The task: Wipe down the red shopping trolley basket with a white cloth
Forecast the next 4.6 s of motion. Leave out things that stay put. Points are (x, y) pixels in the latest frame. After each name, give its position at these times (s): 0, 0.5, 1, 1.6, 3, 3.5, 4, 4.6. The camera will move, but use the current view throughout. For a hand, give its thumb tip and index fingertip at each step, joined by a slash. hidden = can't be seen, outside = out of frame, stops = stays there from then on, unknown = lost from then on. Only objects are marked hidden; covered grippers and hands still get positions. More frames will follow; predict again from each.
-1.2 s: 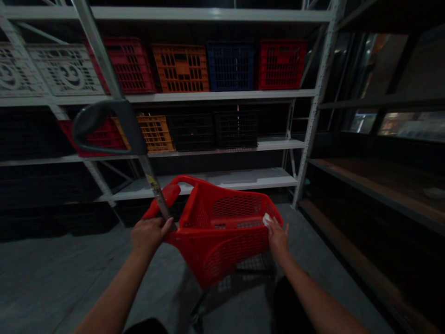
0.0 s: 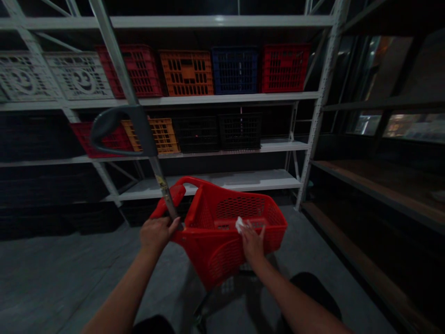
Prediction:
white cloth: (240, 225) (194, 227) (204, 269) (228, 296) (219, 261) (208, 279) (196, 257) (228, 233)
left hand: (178, 219)/(169, 226) (176, 222)/(169, 221) (210, 258)/(210, 256) (229, 288)/(232, 282) (218, 277)/(215, 258) (213, 273)/(214, 277) (176, 259)/(182, 243) (177, 228)/(173, 228)
right hand: (245, 232)/(237, 226) (200, 235)/(191, 230) (210, 273)/(202, 267) (224, 202)/(226, 204) (225, 243)/(228, 246) (215, 258)/(212, 260) (206, 261)/(190, 251) (234, 244)/(221, 229)

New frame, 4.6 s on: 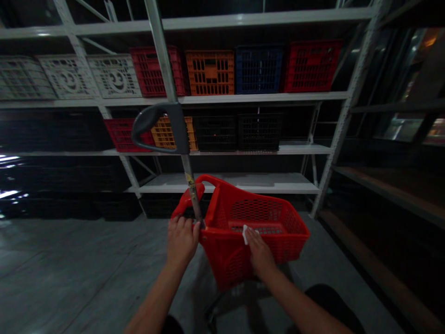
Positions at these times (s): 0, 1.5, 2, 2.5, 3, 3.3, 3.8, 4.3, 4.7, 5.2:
red shopping trolley: (242, 230) (242, 227) (236, 222) (234, 227) (234, 227) (234, 225) (235, 226) (233, 227) (233, 225) (232, 223)
white cloth: (248, 234) (294, 236) (242, 233) (285, 256) (281, 257) (291, 246) (287, 251) (280, 260) (290, 236) (286, 237)
left hand: (199, 223)/(195, 223) (195, 211)/(187, 207) (235, 228)/(232, 227) (230, 227)/(226, 225) (258, 246)/(256, 246) (258, 245)/(257, 245) (253, 245)/(252, 246) (252, 247)/(251, 246) (255, 249)/(250, 245) (253, 250)/(252, 256)
right hand: (253, 246)/(241, 229) (298, 249)/(289, 232) (244, 243)/(237, 229) (295, 274)/(284, 255) (290, 278)/(278, 269) (298, 257)/(290, 249) (287, 249)/(284, 252) (281, 260)/(279, 264) (289, 240)/(287, 244) (286, 239)/(284, 243)

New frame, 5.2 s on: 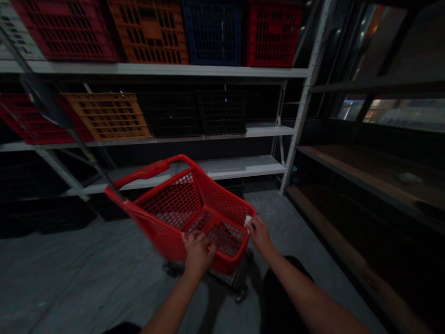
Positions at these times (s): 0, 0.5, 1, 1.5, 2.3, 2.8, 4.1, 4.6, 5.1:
red shopping trolley: (191, 218) (185, 225) (177, 230) (174, 233) (175, 236) (178, 234) (179, 233) (177, 233) (169, 238)
white cloth: (248, 222) (242, 229) (221, 238) (213, 225) (215, 218) (201, 217) (191, 271) (195, 250) (170, 283)
left hand: (213, 242)/(213, 248) (190, 251)/(190, 254) (214, 259)/(207, 265) (208, 264)/(202, 270) (189, 279)/(181, 287) (181, 282)/(173, 288) (180, 280)/(171, 285) (178, 285)/(167, 285) (142, 323)/(144, 305)
right hand: (248, 223)/(247, 227) (244, 229)/(241, 231) (223, 239)/(223, 241) (216, 227)/(213, 227) (219, 214)/(213, 212) (208, 215)/(204, 215) (196, 276)/(186, 273) (196, 259)/(189, 256) (181, 288)/(177, 290)

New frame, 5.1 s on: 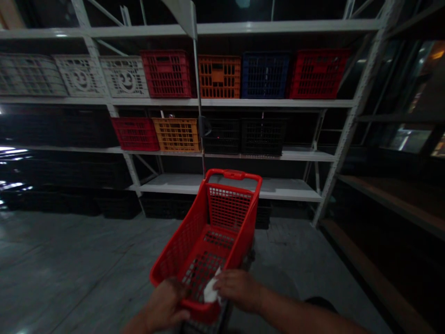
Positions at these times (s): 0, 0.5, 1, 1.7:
red shopping trolley: (211, 243) (203, 234) (206, 235) (214, 239)
white cloth: (211, 289) (235, 213) (226, 232) (258, 212)
left hand: (188, 319)/(185, 302) (202, 260)/(197, 259) (204, 265)/(201, 267) (202, 271)/(199, 270)
right hand: (221, 297)/(216, 298) (238, 218)/(232, 210) (221, 248)/(214, 241) (267, 213)/(257, 209)

